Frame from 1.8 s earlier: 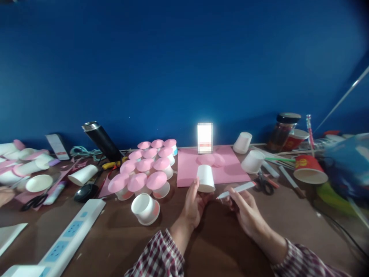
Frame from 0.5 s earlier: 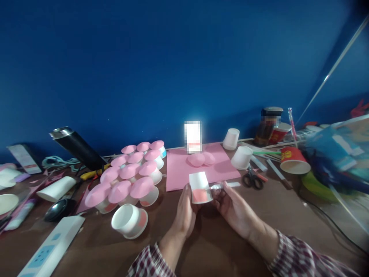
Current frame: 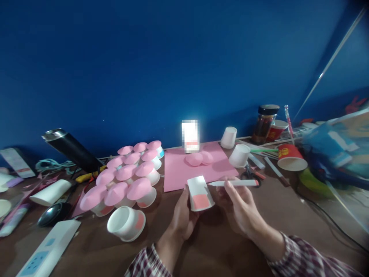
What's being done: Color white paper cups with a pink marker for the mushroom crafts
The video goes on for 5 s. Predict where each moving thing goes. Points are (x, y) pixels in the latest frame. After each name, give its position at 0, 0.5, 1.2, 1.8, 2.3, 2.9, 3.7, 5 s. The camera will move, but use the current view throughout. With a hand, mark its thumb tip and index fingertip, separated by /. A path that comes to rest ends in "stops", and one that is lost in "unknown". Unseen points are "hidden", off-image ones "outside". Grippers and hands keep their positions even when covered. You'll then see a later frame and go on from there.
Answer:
pink marker with white barrel: (234, 183) (236, 194) (235, 193) (235, 193) (234, 194) (234, 195) (236, 194) (236, 192)
right hand: (224, 181)/(221, 185) (221, 192)/(218, 191) (220, 191)/(217, 189) (219, 192)/(217, 189) (220, 192)/(217, 189) (219, 192)/(216, 191) (221, 191)/(218, 191) (222, 190)/(218, 193)

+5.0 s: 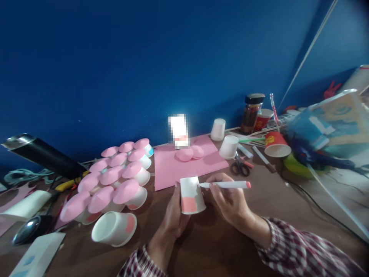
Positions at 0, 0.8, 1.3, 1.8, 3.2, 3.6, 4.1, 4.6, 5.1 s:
white paper cup with pink coloring: (192, 195) (192, 195) (192, 196) (192, 195) (183, 184) (183, 183) (184, 182) (186, 181) (189, 184)
left hand: (181, 180)/(198, 182) (180, 180)/(197, 183) (182, 180)/(198, 182) (180, 180)/(195, 185) (179, 180)/(187, 181) (176, 178)/(187, 179) (175, 179)/(188, 180) (178, 178)/(190, 178) (181, 181)/(192, 178)
right hand: (211, 183)/(208, 187) (210, 187)/(206, 186) (211, 185)/(208, 184) (209, 187)/(206, 188) (214, 180)/(212, 183) (215, 179)/(212, 181) (214, 181)/(211, 181) (215, 182)/(211, 180) (216, 182)/(213, 179)

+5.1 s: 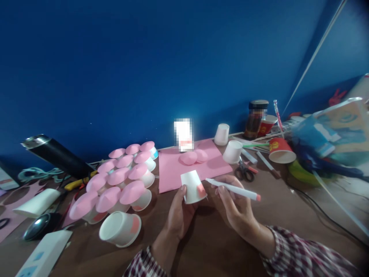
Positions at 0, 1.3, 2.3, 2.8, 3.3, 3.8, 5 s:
white paper cup with pink coloring: (193, 187) (199, 190) stops
pink marker with white barrel: (233, 189) (228, 191) stops
left hand: (185, 184)/(197, 182) (193, 187)/(200, 180) (196, 188)/(200, 180) (194, 188)/(201, 186) (197, 188)/(201, 181) (194, 188)/(200, 180) (193, 188)/(200, 185)
right hand: (221, 185)/(218, 183) (215, 189)/(212, 187) (214, 188)/(211, 187) (213, 189)/(210, 190) (214, 188)/(210, 188) (216, 187)/(214, 185) (215, 189)/(212, 188)

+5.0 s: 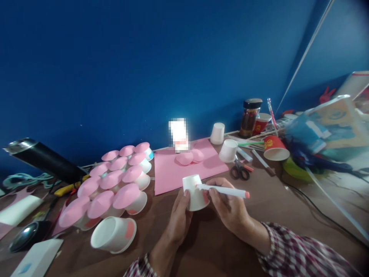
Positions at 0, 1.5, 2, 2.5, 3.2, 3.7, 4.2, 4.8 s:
white paper cup with pink coloring: (195, 192) (195, 192) (195, 193) (195, 193) (195, 193) (194, 193) (194, 192) (189, 188)

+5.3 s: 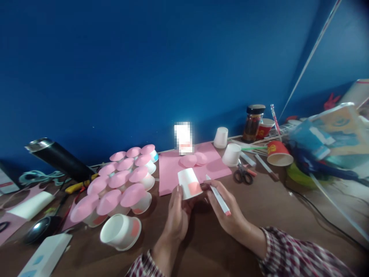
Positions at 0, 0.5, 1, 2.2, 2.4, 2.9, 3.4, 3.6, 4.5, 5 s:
white paper cup with pink coloring: (189, 184) (187, 182) (191, 186) (203, 174) (199, 176) (194, 178) (189, 177) (193, 178) (195, 189) (191, 192)
pink marker with white barrel: (218, 195) (218, 197) (221, 196) (227, 190) (223, 194) (213, 199) (221, 198) (216, 188) (216, 192) (214, 193)
left hand: (181, 184)/(191, 181) (175, 185)/(199, 184) (191, 189)/(193, 184) (195, 192)/(192, 191) (198, 194)/(203, 192) (186, 187)/(190, 186) (185, 188)/(187, 188) (186, 189)/(188, 189) (178, 183)/(192, 181) (178, 185)/(197, 183)
right hand: (209, 192)/(204, 185) (208, 193)/(203, 185) (210, 191)/(206, 184) (217, 185)/(216, 185) (214, 188)/(211, 187) (208, 194)/(200, 191) (210, 189)/(206, 188) (205, 193)/(207, 180) (204, 199)/(208, 179) (202, 201)/(204, 181)

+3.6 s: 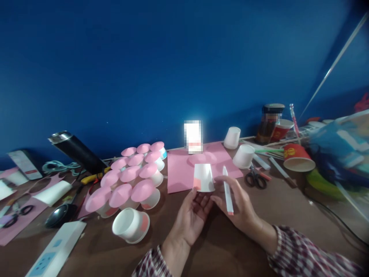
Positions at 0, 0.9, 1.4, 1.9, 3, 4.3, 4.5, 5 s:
white paper cup with pink coloring: (204, 178) (206, 189) (201, 191) (201, 192) (196, 190) (201, 194) stops
pink marker with white barrel: (228, 190) (229, 193) (226, 194) (226, 196) (240, 199) (234, 211) stops
left hand: (196, 188)/(198, 188) (189, 182)/(202, 180) (188, 183)/(207, 183) (187, 183)/(205, 182) (184, 181)/(200, 183) (191, 180)/(204, 188) stops
right hand: (216, 194)/(218, 181) (216, 200)/(219, 180) (213, 201)/(216, 182) (212, 201)/(215, 184) (227, 194)/(222, 192) (221, 208)/(218, 210) stops

